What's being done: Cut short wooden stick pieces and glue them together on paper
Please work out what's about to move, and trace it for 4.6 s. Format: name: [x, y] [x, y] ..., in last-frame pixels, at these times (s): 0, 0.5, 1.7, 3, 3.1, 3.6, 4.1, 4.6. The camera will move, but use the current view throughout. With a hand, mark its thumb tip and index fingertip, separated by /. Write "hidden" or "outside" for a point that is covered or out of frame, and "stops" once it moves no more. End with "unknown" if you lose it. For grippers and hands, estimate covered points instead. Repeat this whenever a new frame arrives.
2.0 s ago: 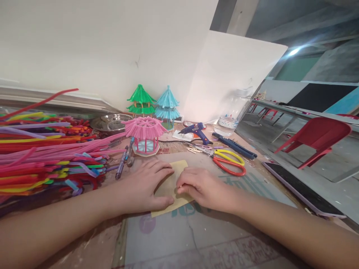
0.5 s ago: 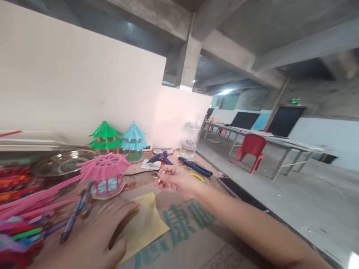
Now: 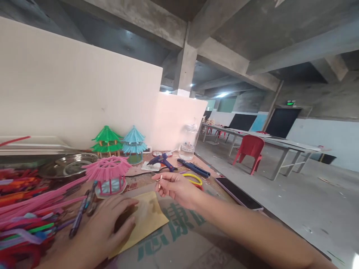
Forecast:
short wooden stick piece: [160, 179] [145, 189] [154, 182] hidden hidden hidden [157, 180] [150, 198]
left hand: [135, 216]/[137, 206] [131, 210]/[136, 197] [132, 208]/[135, 210] [132, 210]/[136, 210] [132, 210]/[135, 210] [133, 210]/[136, 212] [136, 232]/[141, 213] [135, 224]/[143, 214]
right hand: [158, 182]/[154, 180] [141, 194]/[139, 196] [150, 178]/[152, 180] [163, 182]/[161, 185] [163, 181]/[161, 185] [162, 184]/[160, 188] [158, 183]/[154, 182] [148, 194]/[152, 193]

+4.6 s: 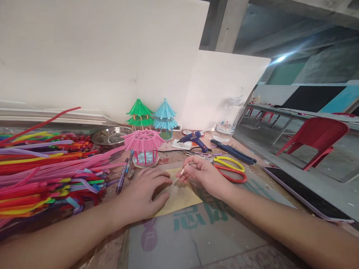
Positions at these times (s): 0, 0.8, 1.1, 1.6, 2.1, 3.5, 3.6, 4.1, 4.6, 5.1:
short wooden stick piece: [182, 172] hidden hidden hidden hidden [161, 164] stops
short wooden stick piece: hidden hidden hidden hidden hidden hidden hidden [187, 165] [183, 169] [181, 169]
left hand: [168, 193]/[174, 185] [173, 205]/[176, 186] [173, 205]/[176, 186] [172, 205]/[175, 185] [172, 205]/[175, 184] [171, 210]/[174, 185] [171, 210]/[174, 186] [170, 210]/[174, 186] [169, 202]/[170, 192] [166, 204]/[169, 192]
right hand: [181, 168]/[184, 168] [184, 187]/[182, 193] [182, 190]/[180, 199] [183, 190]/[179, 196] [191, 171]/[179, 171] [168, 161]/[165, 163] [161, 162]/[159, 162] [183, 166]/[177, 170] [182, 169]/[180, 177] [182, 171]/[176, 173]

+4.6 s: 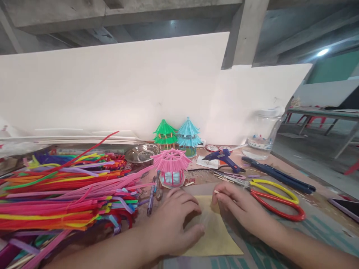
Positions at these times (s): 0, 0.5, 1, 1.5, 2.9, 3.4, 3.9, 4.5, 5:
short wooden stick piece: [216, 192] [214, 192] [208, 209] [209, 217] [214, 208] [217, 195] [191, 187] [189, 189] [201, 201]
left hand: [204, 231]/[203, 218] [200, 232]/[203, 218] [204, 214]/[204, 213] [208, 218]/[207, 222] [202, 216]/[204, 226] [202, 231]/[207, 227] [200, 229]/[205, 229] [199, 226]/[206, 226] [198, 203]/[199, 203]
right hand: [215, 192]/[214, 201] [215, 195]/[207, 195] [213, 210]/[205, 210] [209, 216]/[206, 223] [213, 208]/[210, 215] [219, 194]/[212, 199] [196, 187]/[195, 191] [193, 180]/[189, 185] [201, 202]/[201, 199]

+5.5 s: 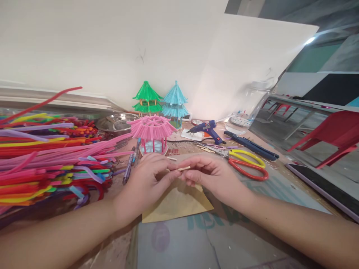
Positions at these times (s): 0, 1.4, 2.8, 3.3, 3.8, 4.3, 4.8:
short wooden stick piece: [184, 169] [185, 168] [171, 160] [179, 165] [191, 172] [196, 178] hidden
left hand: [179, 170]/[180, 175] [180, 175]/[182, 183] [176, 189]/[176, 193] [176, 188]/[175, 193] [184, 193]/[183, 190] [185, 193]/[184, 189] [180, 199]/[183, 188]
right hand: [182, 176]/[178, 168] [185, 166]/[183, 169] [170, 152]/[168, 153] [170, 160]/[170, 163] [193, 174]/[192, 173] [192, 174]/[194, 181] [191, 186]/[191, 195]

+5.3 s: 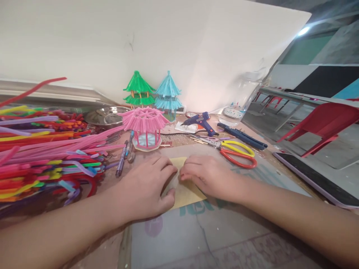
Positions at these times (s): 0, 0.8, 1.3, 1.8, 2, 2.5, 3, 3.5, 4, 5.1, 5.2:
short wooden stick piece: hidden [185, 168] [188, 161] [185, 165] [183, 168] [174, 176] [189, 156] [162, 148] stops
left hand: [171, 189]/[175, 180] [172, 188]/[174, 179] [174, 187]/[177, 178] [178, 170]/[177, 170] [177, 172]/[180, 174] [165, 177]/[169, 184] [171, 191]/[173, 202] [168, 187]/[174, 182] [168, 181]/[177, 177] [170, 179]/[179, 175] [170, 179]/[179, 175]
right hand: [183, 177]/[183, 188] [183, 162]/[186, 169] [189, 152]/[188, 163] [182, 162]/[183, 167] [180, 166]/[182, 169] [174, 178]/[178, 180] [185, 150]/[188, 158] [167, 147]/[161, 150] [204, 136]/[199, 139] [203, 138]/[199, 137] [201, 140]/[198, 140]

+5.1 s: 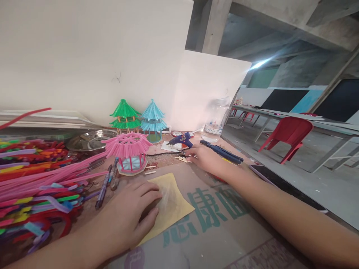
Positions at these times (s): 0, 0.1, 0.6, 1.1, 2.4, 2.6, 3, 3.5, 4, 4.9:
short wooden stick piece: hidden hidden [173, 165] [175, 169] [162, 189] [161, 191] [170, 175] [159, 194] [162, 192] [159, 190]
left hand: [155, 206]/[164, 201] [154, 207]/[164, 201] [153, 208]/[163, 202] [154, 208]/[163, 203] [159, 198]/[159, 196] [155, 204]/[154, 216] [145, 201]/[154, 199] [155, 198]/[156, 202] [153, 196]/[155, 206] [151, 193]/[156, 189]
right hand: [188, 158]/[185, 158] [187, 160]/[184, 160] [183, 163]/[179, 162] [175, 166]/[175, 171] [155, 195]/[159, 191] [157, 189]/[164, 188] [169, 165]/[173, 171] [161, 190]/[157, 196] [159, 195]/[155, 197] [159, 197]/[148, 183]

